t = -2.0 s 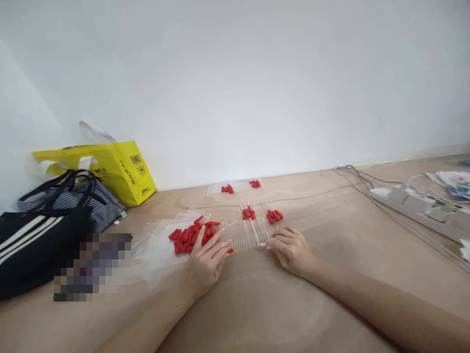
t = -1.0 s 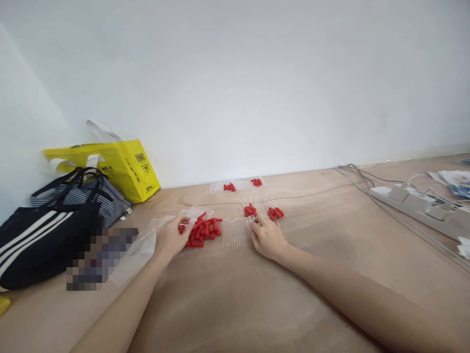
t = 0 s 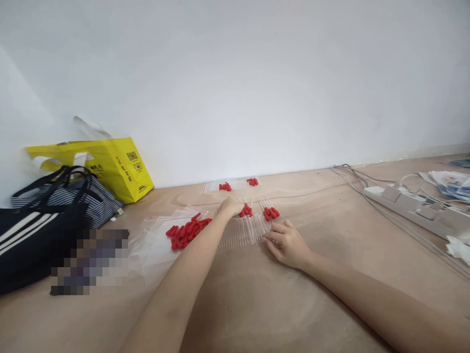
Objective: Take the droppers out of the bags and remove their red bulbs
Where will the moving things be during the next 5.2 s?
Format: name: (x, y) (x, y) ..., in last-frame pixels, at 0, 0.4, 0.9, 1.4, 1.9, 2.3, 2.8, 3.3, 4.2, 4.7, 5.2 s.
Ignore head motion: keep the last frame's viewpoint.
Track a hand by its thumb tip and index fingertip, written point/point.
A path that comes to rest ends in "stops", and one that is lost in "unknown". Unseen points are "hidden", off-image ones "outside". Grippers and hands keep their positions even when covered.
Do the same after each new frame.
red rubber bulb: (242, 214) (230, 230) (230, 241) (233, 246) (232, 249) (232, 251) (219, 246) (218, 234) (173, 230) hidden hidden
glass dropper tube: hidden (241, 218) (242, 240) (243, 247) (242, 248) (243, 250) (253, 240) (249, 225) hidden hidden hidden
left hand: (244, 208)/(243, 213) (228, 229)/(226, 227) (229, 246)/(233, 241) (229, 246)/(236, 249) (226, 247)/(236, 250) (228, 250)/(237, 245) (220, 247)/(231, 243) (213, 240)/(221, 224) (181, 225)/(179, 221) (219, 213)/(219, 211) (246, 204)/(243, 202)
right hand: (267, 238)/(265, 242) (264, 237)/(259, 232) (244, 240)/(240, 241) (247, 245)/(243, 247) (249, 246)/(244, 249) (252, 248)/(245, 251) (263, 242)/(255, 245) (256, 231)/(243, 226) (264, 230)/(260, 228) (264, 253)/(256, 251) (265, 247)/(257, 247)

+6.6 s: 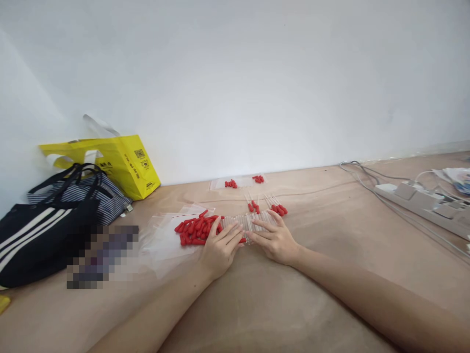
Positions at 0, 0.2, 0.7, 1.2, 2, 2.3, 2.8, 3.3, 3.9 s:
red rubber bulb: (243, 240) (245, 243) (246, 249) (231, 245) (186, 212) hidden hidden hidden hidden
glass dropper tube: (252, 240) (253, 242) (255, 247) (261, 234) (243, 225) hidden hidden hidden hidden
red rubber bulb: hidden hidden hidden hidden hidden hidden (250, 209) (246, 219) (240, 239)
left hand: (242, 242)/(248, 234) (243, 243)/(248, 239) (243, 249)/(249, 246) (230, 244)/(238, 242) (194, 214)/(192, 211) (195, 209)/(193, 213) (248, 204)/(245, 204) (245, 204)/(242, 198) (232, 241)/(234, 247)
right hand: (256, 238)/(247, 237) (261, 239)/(251, 241) (263, 244)/(256, 247) (270, 235)/(261, 236) (242, 229)/(244, 233) (238, 237)/(244, 237) (278, 239)/(280, 245) (274, 243)/(282, 250) (259, 242)/(253, 230)

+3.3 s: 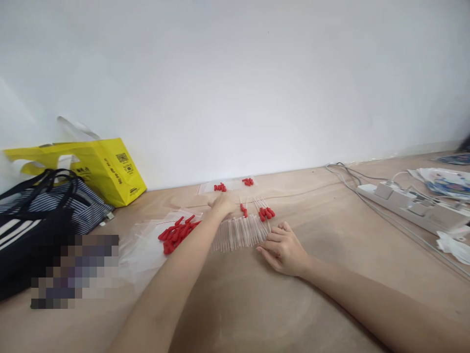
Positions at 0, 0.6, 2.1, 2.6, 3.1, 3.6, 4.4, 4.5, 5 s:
red rubber bulb: (235, 224) (226, 245) (229, 255) (195, 229) (177, 213) (185, 208) hidden hidden hidden
glass dropper tube: hidden (239, 243) (239, 254) (251, 225) (226, 230) hidden hidden hidden hidden
left hand: (234, 208)/(231, 203) (217, 248)/(219, 255) (226, 253)/(231, 252) (195, 233)/(200, 223) (175, 218)/(177, 212) (191, 212)/(191, 212) (241, 199)/(236, 196) (233, 197)/(228, 194) (208, 246)/(209, 247)
right hand: (261, 248)/(269, 255) (245, 248)/(239, 236) (246, 253)/(239, 251) (258, 235)/(248, 225) (227, 232)/(227, 235) (231, 251)/(238, 249) (255, 252)/(259, 255) (248, 256)/(258, 255) (236, 248)/(249, 243)

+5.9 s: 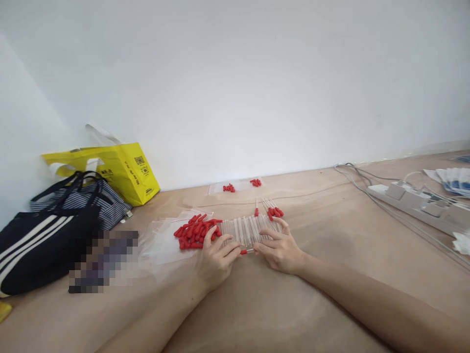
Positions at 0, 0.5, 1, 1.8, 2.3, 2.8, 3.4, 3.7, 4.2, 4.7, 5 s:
red rubber bulb: (243, 252) (244, 255) (243, 257) (209, 222) (192, 214) hidden hidden hidden hidden hidden hidden
glass dropper tube: (253, 251) (254, 253) (253, 255) (258, 223) (249, 227) hidden hidden hidden hidden hidden hidden
red rubber bulb: (256, 212) (256, 212) (256, 212) (256, 212) (256, 212) (256, 212) (238, 222) (226, 228) (237, 235) (239, 242) (239, 244)
glass dropper tube: (257, 202) (257, 202) (257, 202) (257, 202) (257, 202) (257, 202) (248, 217) (243, 226) (247, 235) (247, 242) (248, 243)
left hand: (238, 250)/(242, 252) (237, 254)/(241, 257) (237, 255)/(242, 258) (209, 233)/(217, 221) (198, 214)/(198, 207) (232, 208)/(231, 210) (251, 202)/(249, 203) (228, 227)/(228, 230) (237, 237)/(239, 232) (235, 240)/(242, 242) (234, 243)/(242, 245)
right hand: (257, 249)/(254, 248) (258, 252)/(256, 252) (259, 253)/(256, 255) (262, 228)/(256, 227) (249, 228)/(252, 230) (272, 245)/(278, 253) (270, 244)/(278, 254) (265, 240)/(259, 235) (248, 236)/(245, 234) (255, 237)/(247, 241) (253, 240)/(249, 243)

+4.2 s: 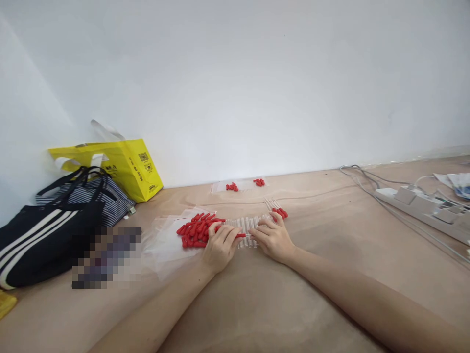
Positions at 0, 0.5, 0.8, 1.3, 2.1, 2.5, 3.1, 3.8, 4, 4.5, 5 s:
red rubber bulb: (241, 235) (243, 242) (243, 244) (233, 235) (186, 226) (181, 226) hidden hidden hidden hidden hidden
red rubber bulb: hidden hidden hidden hidden hidden hidden (282, 214) (283, 212) (282, 211) (285, 210) (241, 224)
glass dropper tube: hidden hidden hidden hidden hidden hidden hidden hidden hidden (275, 203) (257, 233)
left hand: (241, 237)/(242, 233) (238, 240)/(246, 242) (237, 243)/(246, 246) (227, 236)/(232, 233) (194, 220)/(190, 221) (189, 219)/(188, 221) (249, 259)/(247, 230) (279, 253)/(274, 228) (280, 242)/(272, 222) (272, 234)/(270, 227) (246, 223)/(248, 225)
right hand: (252, 236)/(249, 234) (259, 238)/(251, 242) (257, 241)/(253, 244) (258, 236)/(255, 232) (249, 223)/(250, 228) (242, 229)/(249, 230) (282, 207)/(287, 211) (277, 215)/(283, 213) (277, 213)/(281, 213) (280, 209)/(279, 211) (263, 239)/(259, 234)

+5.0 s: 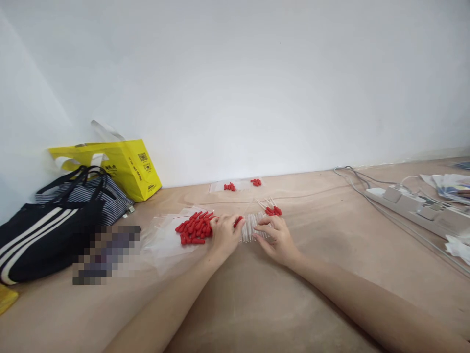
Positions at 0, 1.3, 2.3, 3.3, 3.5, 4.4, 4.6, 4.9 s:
red rubber bulb: (238, 222) (243, 251) (209, 220) (186, 225) hidden hidden hidden hidden
glass dropper tube: (253, 229) (251, 250) (268, 218) hidden hidden hidden hidden hidden
glass dropper with red bulb: hidden hidden hidden (275, 210) (270, 210) (267, 227) (251, 236) (246, 238)
left hand: (243, 220)/(244, 222) (239, 250)/(242, 252) (209, 231)/(214, 220) (196, 218)/(193, 215) (214, 229)/(214, 228) (233, 238)/(235, 237) (246, 243)/(248, 230) (240, 238)/(242, 237)
right hand: (258, 235)/(254, 230) (254, 248)/(252, 250) (271, 223)/(261, 218) (278, 209)/(275, 209) (271, 206)/(270, 207) (264, 218)/(263, 217) (254, 236)/(253, 235) (256, 239)/(251, 237)

